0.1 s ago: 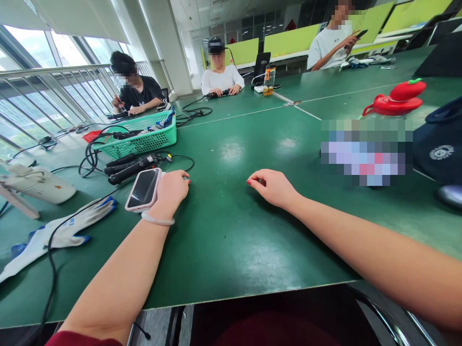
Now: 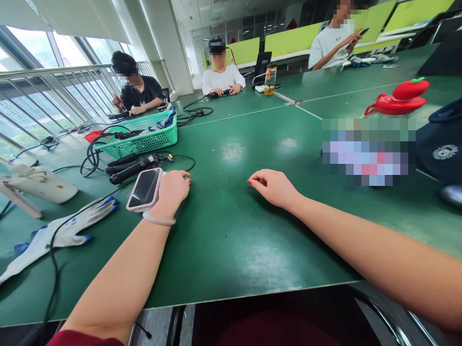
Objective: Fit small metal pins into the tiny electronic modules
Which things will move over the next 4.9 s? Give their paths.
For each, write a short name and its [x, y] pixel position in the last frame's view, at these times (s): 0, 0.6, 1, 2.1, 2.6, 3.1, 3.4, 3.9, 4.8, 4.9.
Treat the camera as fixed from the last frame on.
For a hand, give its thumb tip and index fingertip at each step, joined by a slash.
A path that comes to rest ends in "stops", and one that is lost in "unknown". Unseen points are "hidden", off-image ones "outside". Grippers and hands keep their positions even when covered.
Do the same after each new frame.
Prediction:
tiny electronic module: hidden hidden [247, 190] [238, 191] stops
left hand: [189, 178]/[189, 176] [200, 178]/[204, 182] [233, 186]/[234, 194] [240, 199]/[245, 184] [239, 196]/[247, 184] [238, 196]/[245, 182] [241, 201]/[244, 182] [242, 201]/[244, 181] [237, 197]/[241, 183] [236, 197]/[241, 182]
right hand: [250, 181]/[250, 186] [248, 184]/[248, 189] [246, 196]/[242, 189] [245, 193]/[242, 183] [243, 192]/[240, 176] [243, 191]/[238, 176] [243, 192]/[234, 179] [245, 190]/[235, 176] [243, 192]/[232, 179] [242, 193]/[230, 181]

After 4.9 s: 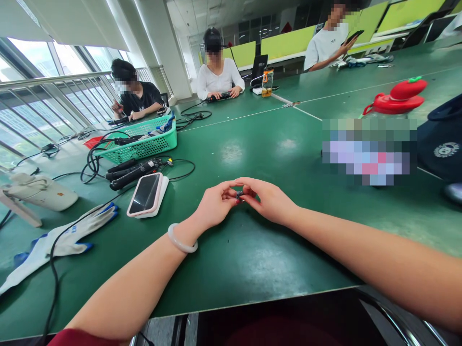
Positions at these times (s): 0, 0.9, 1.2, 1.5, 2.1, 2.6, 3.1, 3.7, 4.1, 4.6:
left hand: [238, 201]/[242, 186] [234, 200]/[238, 197] [235, 199]/[240, 192] [235, 200]/[239, 191] [236, 203]/[237, 195] [245, 206]/[241, 199] [235, 201]/[234, 195] [242, 206]/[238, 200] [244, 207]/[240, 200] [238, 203]/[236, 196]
right hand: [244, 197]/[232, 185] [244, 199]/[241, 198] [247, 198]/[245, 200] [252, 192]/[247, 196] [249, 196]/[250, 202] [243, 198]/[243, 202] [246, 199]/[241, 199] [243, 197]/[242, 201] [243, 198]/[242, 202] [248, 209]/[247, 206]

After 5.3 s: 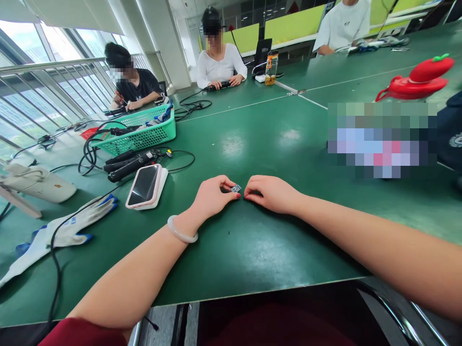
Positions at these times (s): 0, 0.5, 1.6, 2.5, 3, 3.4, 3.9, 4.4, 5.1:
left hand: [239, 195]/[236, 190] [245, 195]/[238, 189] [245, 195]/[242, 188] [245, 197]/[241, 189] [247, 201]/[241, 193] [245, 198]/[241, 190] [245, 190]/[247, 184] [203, 176]/[209, 172] [187, 172]/[190, 170]
right hand: [247, 196]/[246, 200] [247, 187]/[249, 190] [254, 186]/[255, 190] [259, 186]/[259, 188] [247, 189]/[245, 193] [248, 187]/[243, 189] [241, 193]/[246, 191] [251, 183]/[250, 182] [253, 181]/[252, 185]

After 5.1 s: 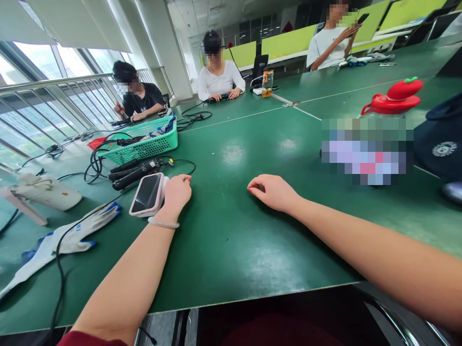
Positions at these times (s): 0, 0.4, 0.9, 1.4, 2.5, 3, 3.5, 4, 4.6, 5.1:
left hand: [188, 180]/[191, 178] [213, 181]/[217, 176] [235, 189]/[242, 183] [226, 186]/[231, 186] [240, 197]/[243, 183] [232, 193]/[234, 184] [233, 193]/[234, 186] [240, 195]/[240, 186] [242, 200]/[234, 192] [239, 196]/[234, 188]
right hand: [251, 189]/[250, 192] [247, 198]/[244, 198] [242, 206]/[236, 202] [246, 196]/[243, 197] [243, 191]/[244, 192] [241, 199]/[239, 198] [237, 202]/[239, 205] [241, 191]/[241, 194] [240, 192]/[238, 193] [240, 195]/[238, 193]

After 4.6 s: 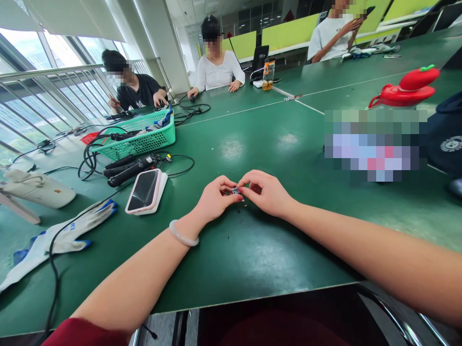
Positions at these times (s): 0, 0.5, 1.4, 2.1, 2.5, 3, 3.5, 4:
left hand: [243, 198]/[234, 189] [240, 193]/[234, 185] [226, 185]/[218, 167] [237, 195]/[239, 187] [227, 187]/[230, 182] [229, 189]/[231, 186] stops
right hand: [241, 189]/[238, 190] [240, 192]/[238, 190] [241, 192]/[240, 190] [242, 193]/[239, 191] [237, 210]/[234, 198] [237, 208]/[234, 204] [237, 206]/[238, 210] [241, 198]/[242, 204]

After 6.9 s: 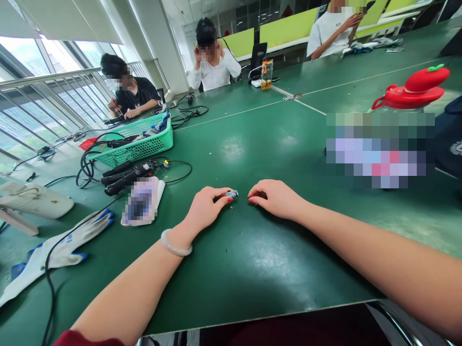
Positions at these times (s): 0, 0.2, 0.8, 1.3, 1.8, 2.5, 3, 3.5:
tiny electronic module: [232, 194] [229, 192] [229, 191] [235, 200] [236, 201] [236, 199] [238, 201] [239, 204]
left hand: [231, 196]/[235, 192] [227, 195]/[232, 189] [228, 195]/[233, 191] [238, 205]/[238, 198] [240, 207]/[240, 200] [236, 204]/[240, 198] [240, 208]/[241, 200] [241, 210]/[242, 202]
right hand: [250, 199]/[249, 201] [238, 212]/[235, 203] [234, 205]/[238, 207] [241, 195]/[240, 200] [243, 195]/[242, 200] [253, 200]/[259, 205] [250, 197]/[251, 202] [244, 199]/[242, 203]

